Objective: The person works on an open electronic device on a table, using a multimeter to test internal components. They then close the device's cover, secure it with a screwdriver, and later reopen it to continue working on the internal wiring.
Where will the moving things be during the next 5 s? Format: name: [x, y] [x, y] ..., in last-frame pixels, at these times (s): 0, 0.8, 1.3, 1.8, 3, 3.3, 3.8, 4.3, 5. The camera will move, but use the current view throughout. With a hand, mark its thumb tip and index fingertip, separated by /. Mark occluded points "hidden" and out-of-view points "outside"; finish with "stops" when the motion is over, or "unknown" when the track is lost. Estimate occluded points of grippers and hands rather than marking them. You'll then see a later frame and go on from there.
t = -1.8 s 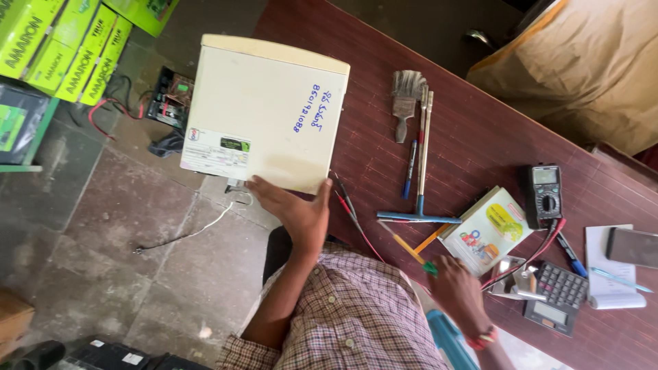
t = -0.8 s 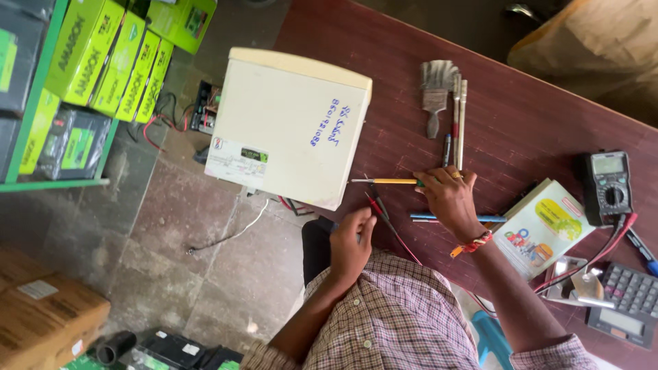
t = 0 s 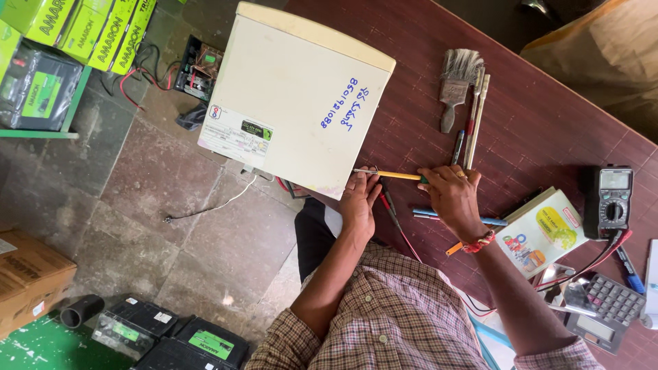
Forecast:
green-handled screwdriver with yellow shaft: [405, 176] [401, 174] [402, 176] [400, 172] [414, 170] [420, 170] [424, 173] [424, 176] [427, 177]
cream metal inverter cover: [296, 105] [296, 105] [296, 105] [296, 105] [296, 105] [312, 107] [315, 109] stops
cream inverter chassis with transformer and wiring: [317, 33] [317, 33] [317, 33] [317, 33] [317, 33] [329, 31] [336, 32] stops
left hand: [361, 174]/[366, 170] [354, 176]/[362, 171] [356, 172]/[362, 167] [356, 173]/[359, 164] [362, 211]/[368, 211] [244, 72]/[215, 83] [244, 72]/[228, 91] stops
right hand: [422, 183]/[420, 170] [417, 179]/[417, 172] [419, 182]/[418, 172] [418, 176]/[417, 166] [444, 178]/[440, 164] [450, 180]/[443, 165] [454, 183]/[448, 167] [449, 183]/[448, 172] [451, 182]/[456, 176]

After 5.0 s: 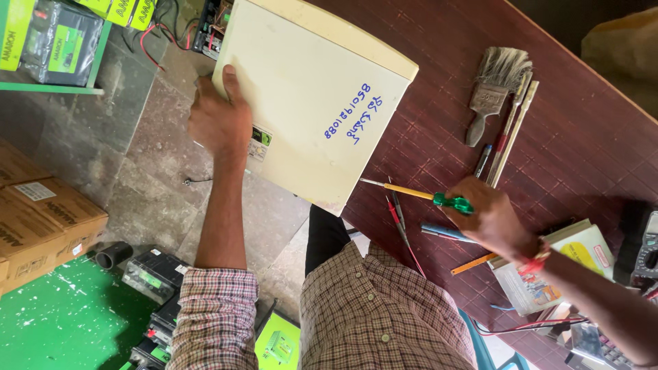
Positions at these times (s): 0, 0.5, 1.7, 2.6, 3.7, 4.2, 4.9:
green-handled screwdriver with yellow shaft: [419, 194] [416, 198] [396, 208] [387, 212] [382, 220] [413, 179] [417, 214]
cream metal inverter cover: [311, 106] [312, 101] [291, 113] stops
cream inverter chassis with transformer and wiring: [334, 31] [333, 22] [319, 34] stops
left hand: [230, 68]/[215, 84] [230, 67]/[216, 83] [351, 191]/[356, 181] [356, 188]/[356, 182] [351, 188]/[363, 180] [374, 192]/[382, 192] [384, 190]/[389, 189]
right hand: [443, 203]/[449, 198] [438, 213]/[442, 199] [418, 214]/[422, 204] [391, 207]/[396, 205] [390, 215]/[394, 210] [420, 181]/[429, 178] [387, 127]/[389, 121]

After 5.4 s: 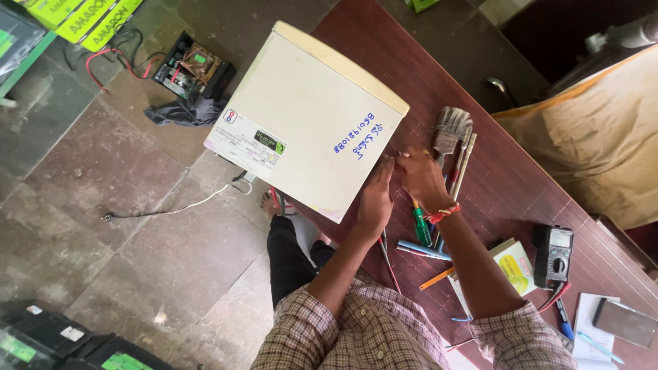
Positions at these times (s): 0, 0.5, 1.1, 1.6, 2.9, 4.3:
left hand: [385, 189]/[391, 158] [246, 190]/[245, 183] [270, 187]/[275, 182] [280, 183]/[282, 181] [291, 184]/[293, 185] [293, 188]/[296, 191]
right hand: [398, 166]/[398, 163] [377, 154]/[377, 148] [327, 163]/[326, 154] [338, 166]/[339, 159] [321, 126]/[321, 126] [314, 131]/[316, 130]

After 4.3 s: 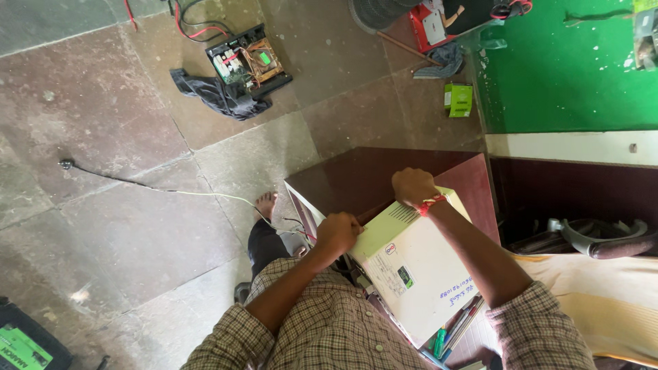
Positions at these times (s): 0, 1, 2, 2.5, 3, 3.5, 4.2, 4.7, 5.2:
cream metal inverter cover: [416, 269] [416, 269] [402, 212] [395, 208] [398, 216] [412, 233] [409, 229] [407, 229] [452, 225]
cream inverter chassis with transformer and wiring: [458, 203] [458, 203] [487, 200] [478, 197] [497, 210] [548, 244] [631, 261] stops
left hand: [363, 229]/[358, 230] [453, 281]/[454, 271] [411, 162]/[397, 174] [394, 141]/[376, 158] [422, 166]/[402, 175] [430, 209]/[408, 181] [394, 257]/[419, 251] [399, 265]/[420, 259] [474, 282]/[499, 278]
right hand: [406, 192]/[404, 191] [448, 272]/[434, 270] [571, 234]/[530, 241] [463, 267]/[448, 258] [445, 270]/[424, 248] [458, 283]/[453, 275] [582, 228]/[540, 242] [496, 254]/[493, 249] [478, 307]/[492, 283]

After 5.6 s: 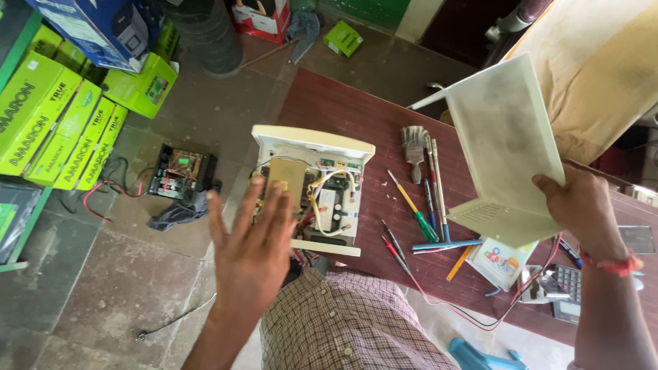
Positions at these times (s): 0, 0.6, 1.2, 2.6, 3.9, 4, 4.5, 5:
cream metal inverter cover: [504, 149] [502, 155] [510, 151] [490, 154] [505, 168] stops
left hand: [293, 219]/[290, 195] [287, 223]/[277, 206] [299, 222]/[289, 206] [301, 218]/[295, 204] [317, 214]/[310, 204] [317, 214]/[308, 203] [312, 212]/[304, 200] [313, 209]/[305, 197]
right hand: [537, 181]/[541, 175] [539, 175]/[540, 172] [545, 168]/[548, 165] [531, 159]/[535, 154] [359, 224]/[362, 212] [359, 223]/[362, 211] [359, 218]/[358, 207] [361, 216]/[360, 212]

